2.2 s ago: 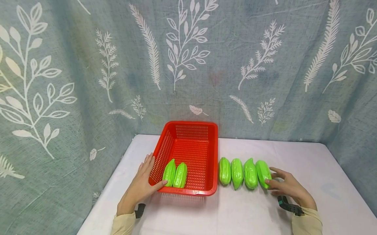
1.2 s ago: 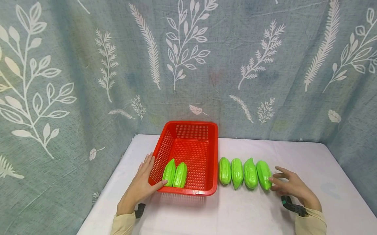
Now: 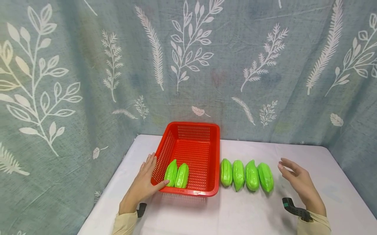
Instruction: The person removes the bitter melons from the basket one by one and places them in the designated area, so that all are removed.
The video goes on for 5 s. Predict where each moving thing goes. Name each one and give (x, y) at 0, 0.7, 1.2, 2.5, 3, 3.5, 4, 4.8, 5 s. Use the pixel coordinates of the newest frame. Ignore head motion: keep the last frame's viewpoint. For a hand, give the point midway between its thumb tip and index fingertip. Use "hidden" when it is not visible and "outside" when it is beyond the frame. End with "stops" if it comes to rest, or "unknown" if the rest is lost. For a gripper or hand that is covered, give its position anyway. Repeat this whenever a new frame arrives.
right hand: (271, 161) (242, 150) (213, 140) (180, 154) (179, 159) (176, 167) stops

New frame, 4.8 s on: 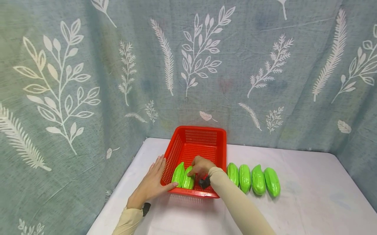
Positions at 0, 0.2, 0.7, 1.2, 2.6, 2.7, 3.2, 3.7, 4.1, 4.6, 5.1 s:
green bitter melon: (188, 178) (188, 178) (189, 176) (192, 171) (207, 156) (209, 156) (222, 154) (235, 153) (247, 154) (263, 156) (278, 161)
right hand: (183, 171) (183, 171) (184, 168) (187, 163) (204, 148) (206, 147) (218, 146) (233, 145) (245, 145) (261, 148) (275, 153)

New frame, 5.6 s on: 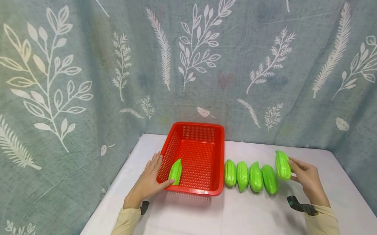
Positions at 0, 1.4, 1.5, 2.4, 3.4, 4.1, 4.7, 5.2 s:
green bitter melon: (283, 166) (288, 176) (288, 177) (287, 180) (284, 181) stops
right hand: (280, 159) (287, 168) (287, 168) (285, 170) (282, 172) (281, 171) (281, 171) (288, 169)

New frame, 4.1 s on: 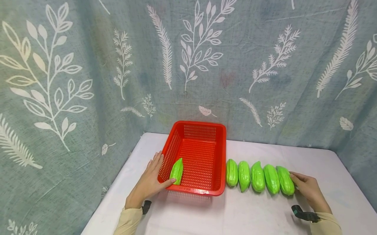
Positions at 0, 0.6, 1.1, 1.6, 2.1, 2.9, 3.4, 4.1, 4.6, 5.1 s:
right hand: (283, 171) (283, 171) (290, 169) (282, 155) (260, 143) (217, 136) (200, 139) (187, 148) (182, 152) (178, 157)

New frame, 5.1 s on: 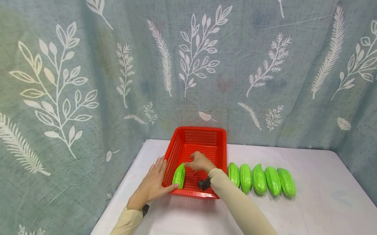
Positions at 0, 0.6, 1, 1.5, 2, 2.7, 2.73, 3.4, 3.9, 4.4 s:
green bitter melon: (179, 177) (179, 177) (179, 177) (178, 177) (177, 177) (178, 177) (178, 177) (185, 167) (193, 160) (203, 157)
right hand: (180, 161) (176, 170) (173, 175) (172, 176) (171, 177) (170, 176) (170, 176) (179, 162) (187, 154) (198, 151)

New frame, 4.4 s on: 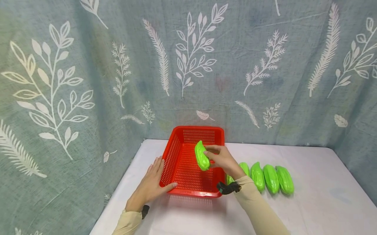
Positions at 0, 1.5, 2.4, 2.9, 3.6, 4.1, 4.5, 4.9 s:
green bitter melon: (201, 156) (247, 154) (275, 156) (285, 159) (296, 165) (299, 170) (299, 175) (298, 177)
right hand: (196, 150) (246, 147) (274, 151) (283, 153) (293, 160) (297, 165) (297, 169) (297, 171)

